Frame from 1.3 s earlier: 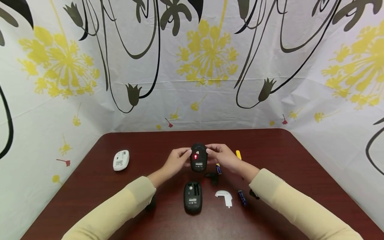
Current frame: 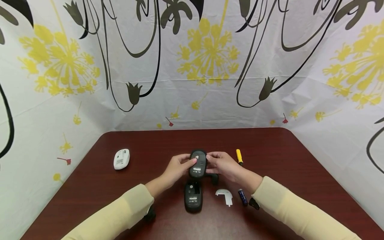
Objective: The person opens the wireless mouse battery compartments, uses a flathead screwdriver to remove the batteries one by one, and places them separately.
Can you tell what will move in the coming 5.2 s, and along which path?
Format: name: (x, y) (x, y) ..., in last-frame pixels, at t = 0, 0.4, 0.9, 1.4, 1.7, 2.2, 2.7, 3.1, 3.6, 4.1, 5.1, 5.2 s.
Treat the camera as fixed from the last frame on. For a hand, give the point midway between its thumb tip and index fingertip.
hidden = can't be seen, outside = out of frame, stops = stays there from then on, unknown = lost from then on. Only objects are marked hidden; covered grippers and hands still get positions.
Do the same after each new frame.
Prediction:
black battery cover: (200, 154) (200, 156) (200, 157) (201, 157) (200, 157) (201, 158) (201, 156) (202, 154) (201, 153) (201, 152) (209, 138) (209, 138)
right hand: (209, 157) (208, 158) (206, 154) (203, 157) (203, 158) (203, 159) (204, 157) (204, 156) (204, 154) (204, 152) (215, 137) (215, 137)

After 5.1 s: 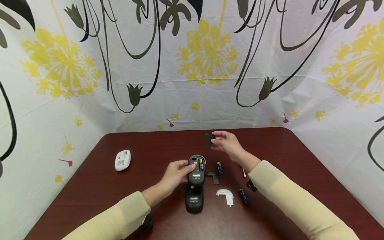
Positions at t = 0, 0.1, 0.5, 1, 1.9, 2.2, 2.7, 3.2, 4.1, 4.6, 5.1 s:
black battery cover: (209, 138) (209, 138) (208, 140) (205, 147) (202, 153) (202, 154) stops
right hand: (215, 137) (215, 137) (214, 139) (211, 145) (208, 150) (208, 152) (207, 154) (207, 155) (207, 156) (207, 149) (213, 139)

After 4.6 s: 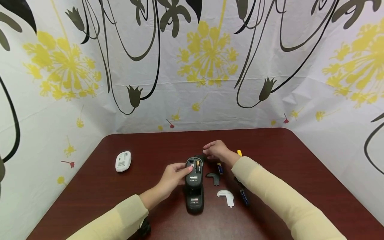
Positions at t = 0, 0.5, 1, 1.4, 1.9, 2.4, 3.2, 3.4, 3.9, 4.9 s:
yellow-handled screwdriver: (240, 154) (240, 154) (240, 154) (240, 154) (240, 154) (240, 154) (243, 162) (242, 162) (243, 162) (239, 152)
right hand: (207, 149) (213, 140) (228, 138) (239, 139) (246, 146) (245, 151) (243, 154) (242, 154) (243, 155) (240, 140)

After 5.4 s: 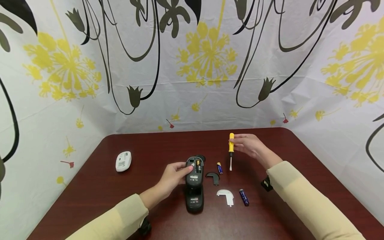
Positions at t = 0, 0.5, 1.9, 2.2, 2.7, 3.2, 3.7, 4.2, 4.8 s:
black wireless mouse: (194, 171) (194, 171) (195, 172) (195, 172) (196, 174) (195, 176) (196, 178) (197, 180) (198, 181)
yellow-handled screwdriver: (231, 149) (222, 147) (207, 146) (204, 150) (202, 154) (205, 148) (209, 146) (209, 150) (209, 153)
black and gold battery: (199, 166) (198, 166) (199, 166) (199, 167) (201, 168) (200, 171) (201, 174) (202, 175) (203, 176)
left hand: (196, 166) (196, 166) (197, 167) (197, 167) (198, 168) (197, 170) (198, 172) stops
right hand: (235, 138) (227, 135) (213, 139) (208, 147) (204, 152) (208, 141) (215, 134) (214, 139) (214, 143)

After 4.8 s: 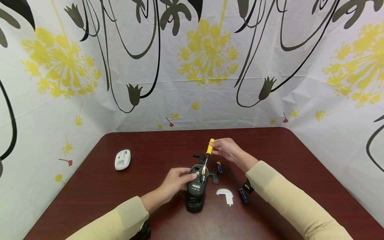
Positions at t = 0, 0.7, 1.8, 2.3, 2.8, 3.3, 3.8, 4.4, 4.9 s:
yellow-handled screwdriver: (209, 152) (208, 155) (211, 141) (208, 144) (202, 151) (207, 147) (209, 151) stops
right hand: (214, 142) (212, 147) (218, 130) (214, 133) (206, 142) (213, 136) (215, 141) stops

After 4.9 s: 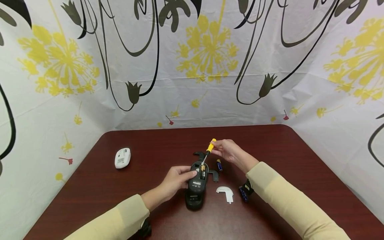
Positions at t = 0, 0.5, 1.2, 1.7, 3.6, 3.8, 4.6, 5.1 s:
yellow-handled screwdriver: (209, 149) (212, 143) (228, 136) (238, 138) (242, 153) stops
right hand: (216, 142) (218, 134) (233, 125) (242, 127) (245, 146) (244, 147) (244, 147) (246, 145)

